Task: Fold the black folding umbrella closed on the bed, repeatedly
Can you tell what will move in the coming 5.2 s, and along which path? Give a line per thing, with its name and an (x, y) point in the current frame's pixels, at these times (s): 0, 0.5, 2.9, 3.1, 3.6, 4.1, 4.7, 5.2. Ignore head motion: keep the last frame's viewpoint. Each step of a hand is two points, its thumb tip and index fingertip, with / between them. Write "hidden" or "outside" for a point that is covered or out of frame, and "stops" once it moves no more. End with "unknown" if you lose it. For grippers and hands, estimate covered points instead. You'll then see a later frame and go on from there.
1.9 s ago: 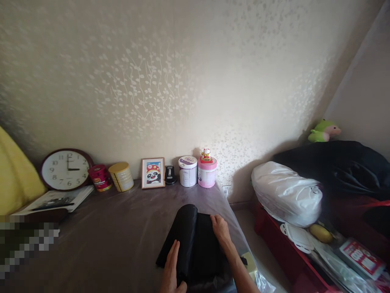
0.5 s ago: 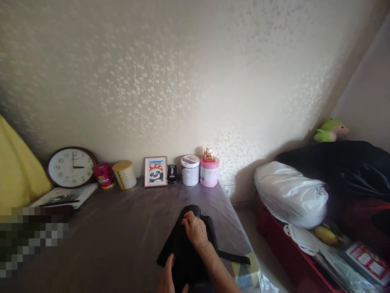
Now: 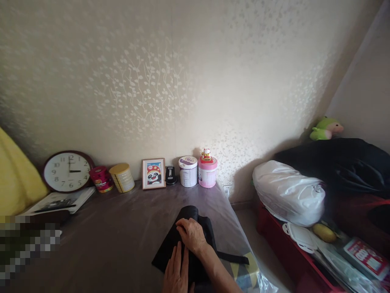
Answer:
black folding umbrella: (185, 247) (184, 243) (192, 245) stops
left hand: (182, 284)/(186, 250) (174, 292)/(180, 249) (179, 281)/(174, 250) (181, 284)/(175, 252) (182, 288)/(177, 251) (180, 287)/(178, 254) (183, 275)/(180, 255) (185, 279)/(180, 249)
right hand: (180, 226)/(175, 227) (185, 220)/(179, 219) (213, 237)/(207, 237) (219, 224)/(213, 228) (201, 220)/(202, 226) (185, 222)/(184, 220) (180, 230)/(176, 234) (180, 229)/(175, 233)

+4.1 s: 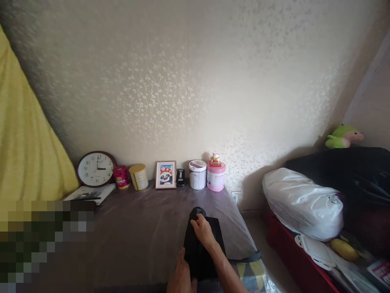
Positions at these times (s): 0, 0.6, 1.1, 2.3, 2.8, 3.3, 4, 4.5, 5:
left hand: (188, 280)/(186, 250) (191, 268)/(188, 249) (192, 273)/(188, 246) (188, 284)/(185, 247) (186, 287)/(185, 250) (187, 283)/(183, 248) (187, 284)/(179, 245) (185, 286)/(182, 252) (185, 289)/(181, 254)
right hand: (194, 221)/(193, 219) (189, 227)/(185, 231) (189, 226)/(184, 229) (217, 235)/(216, 233) (197, 230)/(198, 222) (190, 234)/(190, 227) (187, 238)/(183, 239) (193, 233)/(187, 232) (189, 218)/(184, 219)

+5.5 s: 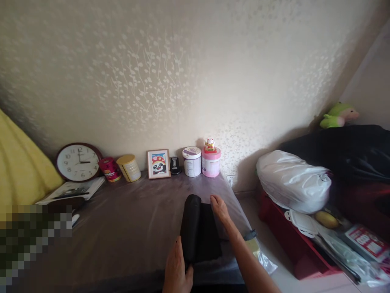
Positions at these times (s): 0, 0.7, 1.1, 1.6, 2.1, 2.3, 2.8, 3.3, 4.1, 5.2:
black folding umbrella: (195, 230) (193, 231) (191, 230) (191, 230) (191, 228) (190, 227) (190, 232) (192, 231) (191, 229) (186, 228)
left hand: (185, 264)/(179, 238) (185, 261)/(179, 236) (184, 262)/(179, 237) (185, 259)/(178, 238) (186, 258)/(178, 230) (183, 257)/(178, 232) (181, 262)/(177, 233) (182, 261)/(177, 233) (181, 259)/(176, 232) (179, 258)/(174, 235)
right hand: (212, 197)/(208, 197) (204, 219)/(206, 211) (190, 226)/(188, 219) (183, 237)/(180, 235) (182, 243)/(177, 246) (184, 235)/(179, 240) (182, 212)/(176, 210) (199, 197)/(197, 193) unknown

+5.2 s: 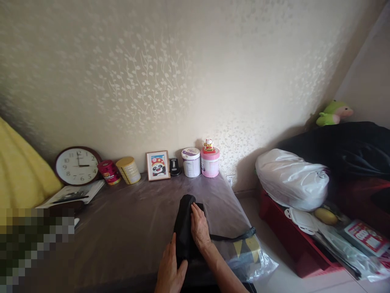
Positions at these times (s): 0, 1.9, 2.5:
right hand: (193, 215)/(190, 205) (207, 201)/(203, 198) (201, 208)/(197, 205)

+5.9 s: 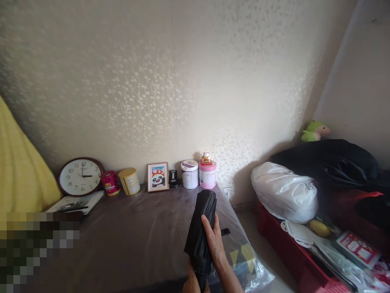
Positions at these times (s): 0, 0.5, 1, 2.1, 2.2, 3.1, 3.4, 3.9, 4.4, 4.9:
black folding umbrella: (200, 232) (201, 235) (203, 240) (199, 238) (197, 238) (197, 243) (196, 238) (192, 241) (189, 241) (189, 241)
right hand: (206, 217)/(210, 208) (208, 218)/(206, 214) (208, 218)/(198, 223) (196, 222)/(197, 221) (199, 219)/(193, 229) (200, 224)/(196, 227) (191, 228)/(193, 225) (193, 229)/(193, 227) (193, 237)/(191, 227) (194, 246)/(185, 239)

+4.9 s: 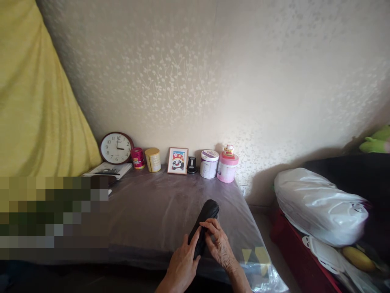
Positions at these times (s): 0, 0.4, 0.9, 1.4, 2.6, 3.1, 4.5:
black folding umbrella: (203, 228) (202, 228) (202, 227) (202, 228) (201, 229) (194, 229) (192, 225)
left hand: (194, 256)/(199, 229) (195, 255)/(199, 228) (194, 256)/(201, 231) (193, 258)/(194, 232) (182, 270)/(191, 235) (177, 251)/(175, 234) (166, 244)/(171, 217)
right hand: (208, 234)/(200, 225) (207, 233)/(203, 232) (205, 226)/(205, 227) (198, 222)/(196, 219) (219, 225)/(215, 220) (231, 227)/(227, 226) (233, 232)/(227, 229)

